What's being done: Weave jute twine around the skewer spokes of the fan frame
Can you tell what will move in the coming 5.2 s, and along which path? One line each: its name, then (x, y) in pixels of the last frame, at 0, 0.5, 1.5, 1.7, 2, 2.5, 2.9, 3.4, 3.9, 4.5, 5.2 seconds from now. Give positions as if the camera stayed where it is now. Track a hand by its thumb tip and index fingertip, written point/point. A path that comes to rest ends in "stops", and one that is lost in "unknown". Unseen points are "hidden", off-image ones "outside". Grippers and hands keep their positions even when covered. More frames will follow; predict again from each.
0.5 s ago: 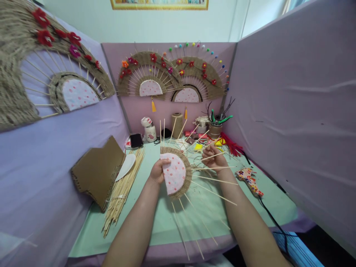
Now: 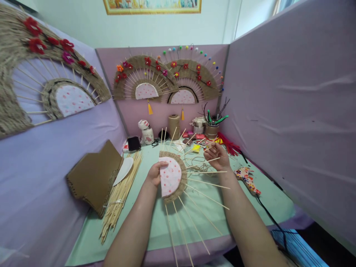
fan frame with skewer spokes and pink dotted center: (172, 177) (168, 170) (172, 168) (173, 165) (171, 166) (167, 166) (161, 165) (162, 164) (154, 161) stops
loose jute twine strand: (197, 164) (191, 170) (192, 185) (192, 188) (192, 188) (191, 185) (185, 174) (192, 169) (187, 173) stops
left hand: (168, 166)/(173, 162) (162, 161)/(167, 155) (165, 159)/(168, 155) (167, 160)/(170, 154) (165, 164)/(171, 154) (161, 164)/(166, 154) (155, 161)/(160, 152) (157, 161)/(160, 151) (149, 159)/(149, 149) (147, 158)/(153, 148) (146, 160)/(148, 150)
right hand: (214, 143)/(215, 146) (207, 147)/(210, 151) unknown

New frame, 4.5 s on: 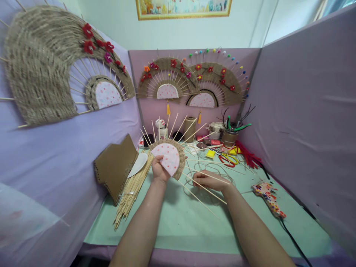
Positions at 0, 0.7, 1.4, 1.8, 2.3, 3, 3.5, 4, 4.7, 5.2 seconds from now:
fan frame with skewer spokes and pink dotted center: (169, 157) (168, 159) (172, 160) (168, 158) (170, 157) (173, 158) (182, 159) (184, 158) (172, 152) (167, 150)
loose jute twine strand: (204, 179) (204, 177) (204, 174) (202, 177) (204, 182) (196, 187) (197, 188) (198, 189) (198, 184) (197, 180)
left hand: (163, 156)/(169, 147) (162, 157)/(164, 147) (168, 159)/(172, 151) (164, 157)/(165, 148) (164, 155)/(169, 147) (168, 156)/(171, 148) (181, 158)/(182, 154) (189, 162)/(190, 157) (178, 155)/(184, 150) (174, 154)/(179, 148)

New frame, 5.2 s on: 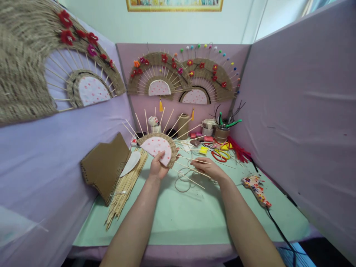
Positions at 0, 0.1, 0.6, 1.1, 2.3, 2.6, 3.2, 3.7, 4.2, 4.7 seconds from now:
fan frame with skewer spokes and pink dotted center: (159, 148) (156, 148) (152, 147) (158, 148) (153, 147) (154, 147) (173, 155) (172, 154) (165, 152) (163, 152)
loose jute twine strand: (189, 177) (190, 175) (192, 173) (189, 176) (192, 174) (193, 176) (205, 173) (212, 176) (209, 173) (209, 173)
left hand: (166, 152)/(171, 146) (164, 151)/(169, 144) (161, 150)/(163, 142) (160, 147)/(170, 143) (164, 149)/(164, 143) (165, 148)/(164, 143) (180, 155)/(184, 151) (181, 157)/(184, 152) (174, 153)/(173, 149) (173, 153)/(173, 149)
right hand: (193, 163)/(191, 164) (197, 159)/(197, 160) (204, 153)/(205, 157) (185, 175)/(188, 178) (204, 165)/(206, 167) (204, 180)/(206, 182) (182, 178)/(183, 180) (192, 166)/(195, 170) (189, 167)/(188, 165) (183, 172)/(185, 175)

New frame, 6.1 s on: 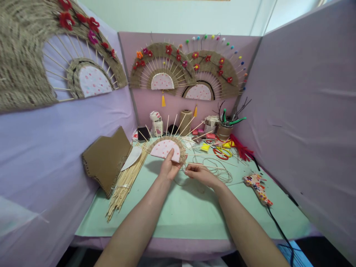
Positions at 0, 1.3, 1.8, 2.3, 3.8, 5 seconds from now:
fan frame with skewer spokes and pink dotted center: (167, 149) (170, 150) (176, 152) (165, 147) (186, 156) (174, 150)
loose jute twine strand: (210, 169) (212, 171) (209, 170) (201, 168) (212, 164) (208, 169)
left hand: (174, 149)/(176, 147) (179, 151)/(181, 149) (183, 154)/(188, 152) (174, 150)/(175, 148) (194, 164)/(201, 161) (182, 155)/(184, 151)
right hand: (185, 172)/(188, 176) (190, 162)/(195, 167) (194, 161)/(198, 164) (214, 162)/(216, 163) (217, 150)/(218, 153) (231, 149)/(231, 149)

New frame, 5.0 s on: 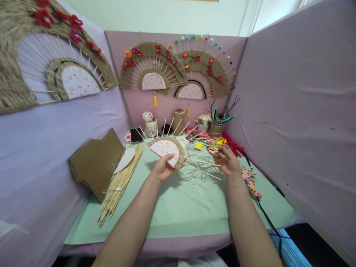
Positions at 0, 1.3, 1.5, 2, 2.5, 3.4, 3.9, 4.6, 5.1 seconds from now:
fan frame with skewer spokes and pink dotted center: (167, 151) (181, 157) (182, 158) (183, 159) (173, 155) (178, 157) (186, 164) (182, 162) (182, 162)
loose jute twine strand: (200, 167) (204, 162) (204, 162) (204, 160) (200, 166) (205, 167) (204, 161) (203, 166) (203, 167)
left hand: (174, 155)/(177, 151) (184, 171)/(196, 161) (184, 172)/(197, 160) (185, 173)/(197, 162) (178, 164)/(186, 151) (179, 167)/(191, 156) (184, 171)/(198, 165) (176, 172)/(193, 161) (177, 170)/(194, 156)
right hand: (222, 147)/(222, 147) (207, 151)/(210, 146) (207, 151)/(210, 146) (209, 150)/(212, 144) (216, 148)/(218, 145) (230, 145)/(231, 145) (203, 153)/(205, 147) (209, 150)/(212, 144) (208, 150)/(210, 145)

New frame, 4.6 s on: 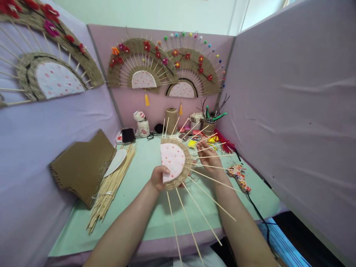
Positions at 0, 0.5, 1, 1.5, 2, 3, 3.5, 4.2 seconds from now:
fan frame with skewer spokes and pink dotted center: (175, 162) (175, 162) (172, 166) (170, 162) (173, 165) (177, 172) (175, 176) (180, 183)
loose jute twine strand: (195, 165) (195, 165) (195, 163) (196, 165) (198, 164) (195, 154) (192, 154) (195, 155)
left hand: (168, 172)/(186, 160) (169, 170)/(186, 155) (161, 159)/(184, 157) (160, 155)/(183, 153) (164, 156)/(185, 156) (169, 172)/(185, 161) (165, 158)/(178, 159) (171, 164)/(182, 166)
right hand: (201, 148)/(204, 142) (200, 148)/(202, 143) (199, 149)/(201, 144) (221, 142)/(223, 142) (217, 144)/(220, 139) (195, 149)/(198, 142) (191, 150)/(192, 145) (196, 147)/(197, 146)

